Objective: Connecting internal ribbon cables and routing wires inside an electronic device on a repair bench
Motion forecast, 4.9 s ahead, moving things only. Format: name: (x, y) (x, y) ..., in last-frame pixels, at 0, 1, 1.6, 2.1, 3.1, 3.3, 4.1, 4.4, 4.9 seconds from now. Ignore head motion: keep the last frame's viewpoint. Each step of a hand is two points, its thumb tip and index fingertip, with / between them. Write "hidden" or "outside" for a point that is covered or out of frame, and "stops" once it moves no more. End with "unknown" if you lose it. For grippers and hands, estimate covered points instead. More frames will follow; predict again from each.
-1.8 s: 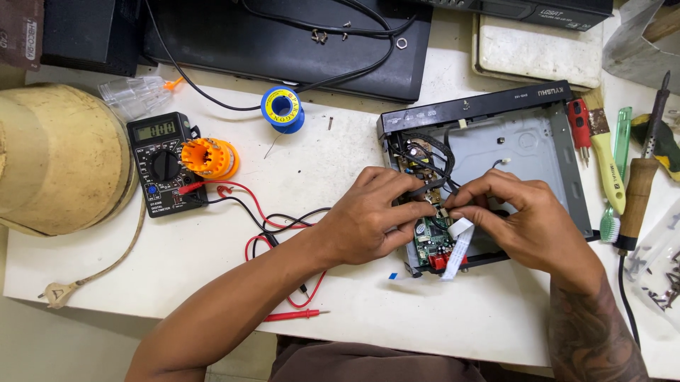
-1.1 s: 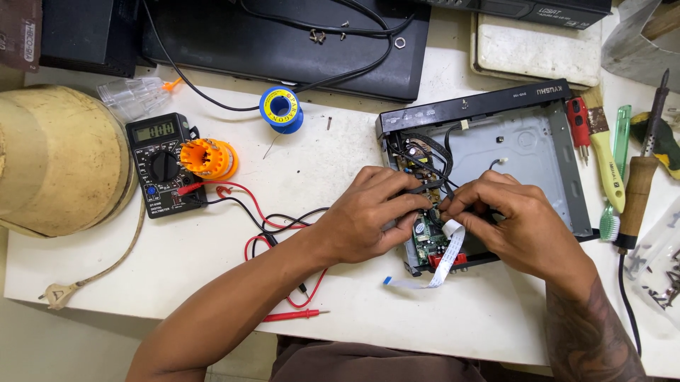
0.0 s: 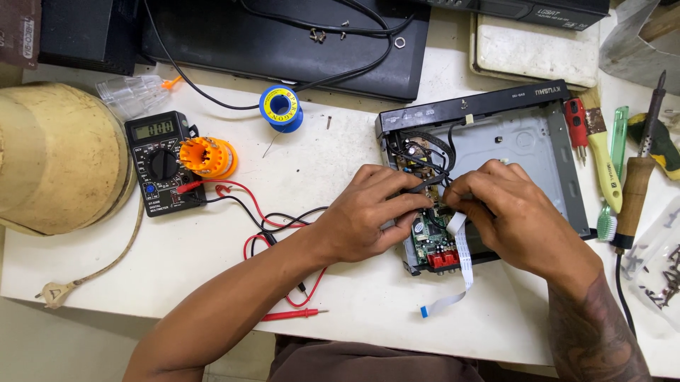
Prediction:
right hand: (462, 205)/(453, 203) (459, 207)/(462, 212) (460, 216)/(459, 208) (452, 211)/(437, 200) (447, 207)/(450, 196) (444, 209)/(446, 197) stops

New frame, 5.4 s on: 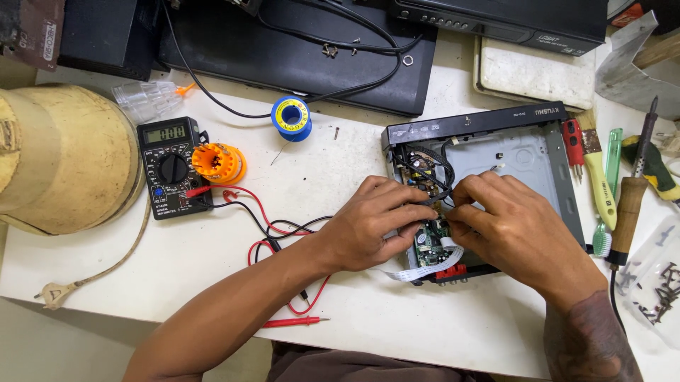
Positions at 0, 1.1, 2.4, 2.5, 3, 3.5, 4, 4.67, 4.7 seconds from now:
left hand: (419, 224)/(434, 216) (419, 224)/(434, 214) (411, 210)/(422, 199) (410, 210)/(422, 201) (404, 208)/(415, 202) (412, 210)/(421, 203) (403, 206)/(417, 202) (409, 212)/(424, 202) (410, 213)/(426, 202)
right hand: (447, 223)/(458, 217) (456, 227)/(448, 216) (451, 223)/(444, 236) (452, 223)/(444, 238) (431, 226)/(437, 238) (470, 228)/(468, 222) (447, 220)/(445, 232) (486, 212)/(475, 216) (496, 206)/(484, 213)

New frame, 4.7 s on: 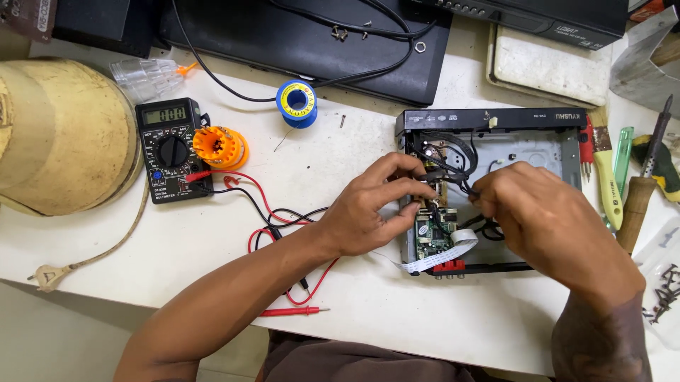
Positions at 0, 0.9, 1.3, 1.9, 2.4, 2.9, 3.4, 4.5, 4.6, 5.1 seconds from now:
right hand: (504, 201)/(492, 207) (461, 215)/(476, 221) (456, 219)/(470, 218) (465, 226)/(454, 218) (479, 207)/(456, 198) (457, 215)/(458, 201) (459, 216)/(456, 199) (451, 219)/(459, 216) (450, 221)/(460, 219) (454, 222)/(458, 208)

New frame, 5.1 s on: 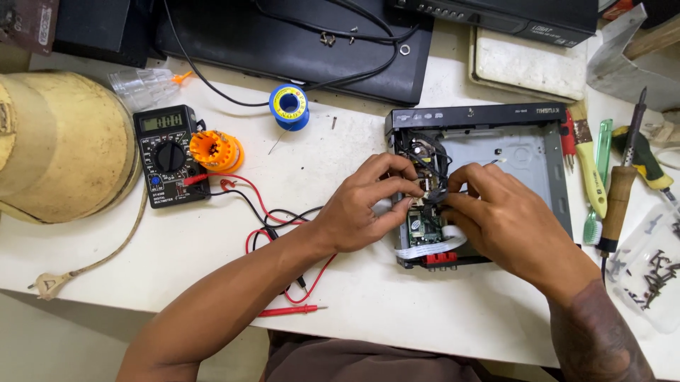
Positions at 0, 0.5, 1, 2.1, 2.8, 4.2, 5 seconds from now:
left hand: (409, 200)/(420, 194) (407, 197)/(420, 192) (406, 198)/(419, 192) (431, 221)/(429, 201) (424, 210)/(431, 202) (418, 211)/(424, 210) (420, 213)/(426, 209)
right hand: (444, 215)/(447, 202) (445, 215)/(448, 200) (441, 208)/(452, 211) (467, 203)/(457, 196) (452, 223)/(446, 205) (476, 214)/(471, 195) (463, 225)/(470, 203)

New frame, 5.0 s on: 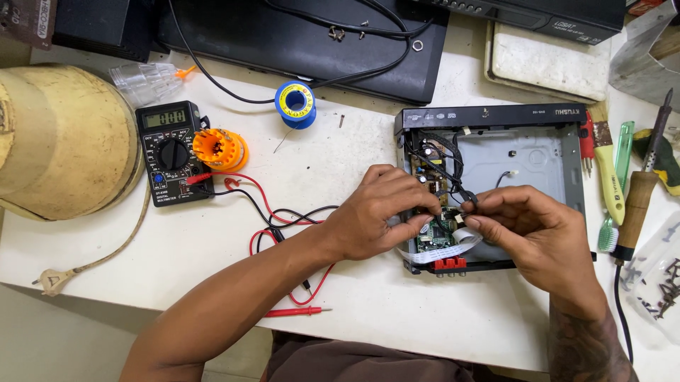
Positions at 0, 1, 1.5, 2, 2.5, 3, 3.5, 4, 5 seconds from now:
right hand: (473, 230)/(481, 208) (456, 224)/(478, 236) (455, 222)/(473, 234) (451, 221)/(473, 234) (458, 227)/(460, 213) (453, 224)/(460, 222) (458, 231)/(476, 226) (450, 224)/(461, 208) (447, 214)/(469, 237)

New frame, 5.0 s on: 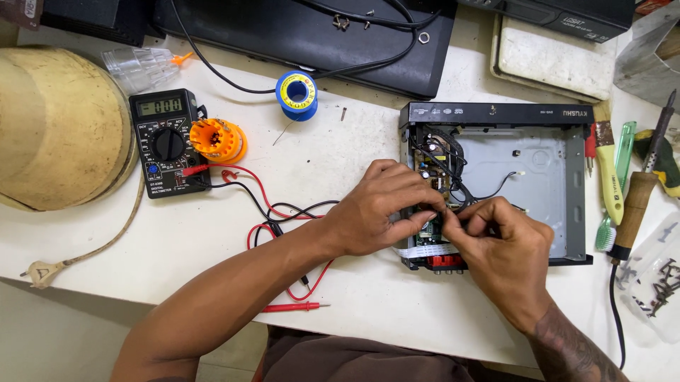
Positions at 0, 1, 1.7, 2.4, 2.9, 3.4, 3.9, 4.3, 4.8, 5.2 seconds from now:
left hand: (432, 214)/(442, 205) (432, 215)/(440, 208) (432, 214)/(439, 210) (431, 216)/(439, 210) (432, 216)/(438, 210) (430, 217)/(438, 211) (424, 212)/(447, 188) (432, 217)/(434, 204) (433, 217)/(442, 200) (456, 277)/(460, 247)
right hand: (449, 212)/(471, 235) (458, 213)/(447, 206) (452, 222)/(462, 212) (452, 226)/(453, 207) (450, 225)/(461, 216) (514, 178)/(514, 173) (507, 224)/(496, 220) (514, 217)/(514, 212) (545, 189)/(556, 183) (540, 182)/(531, 175)

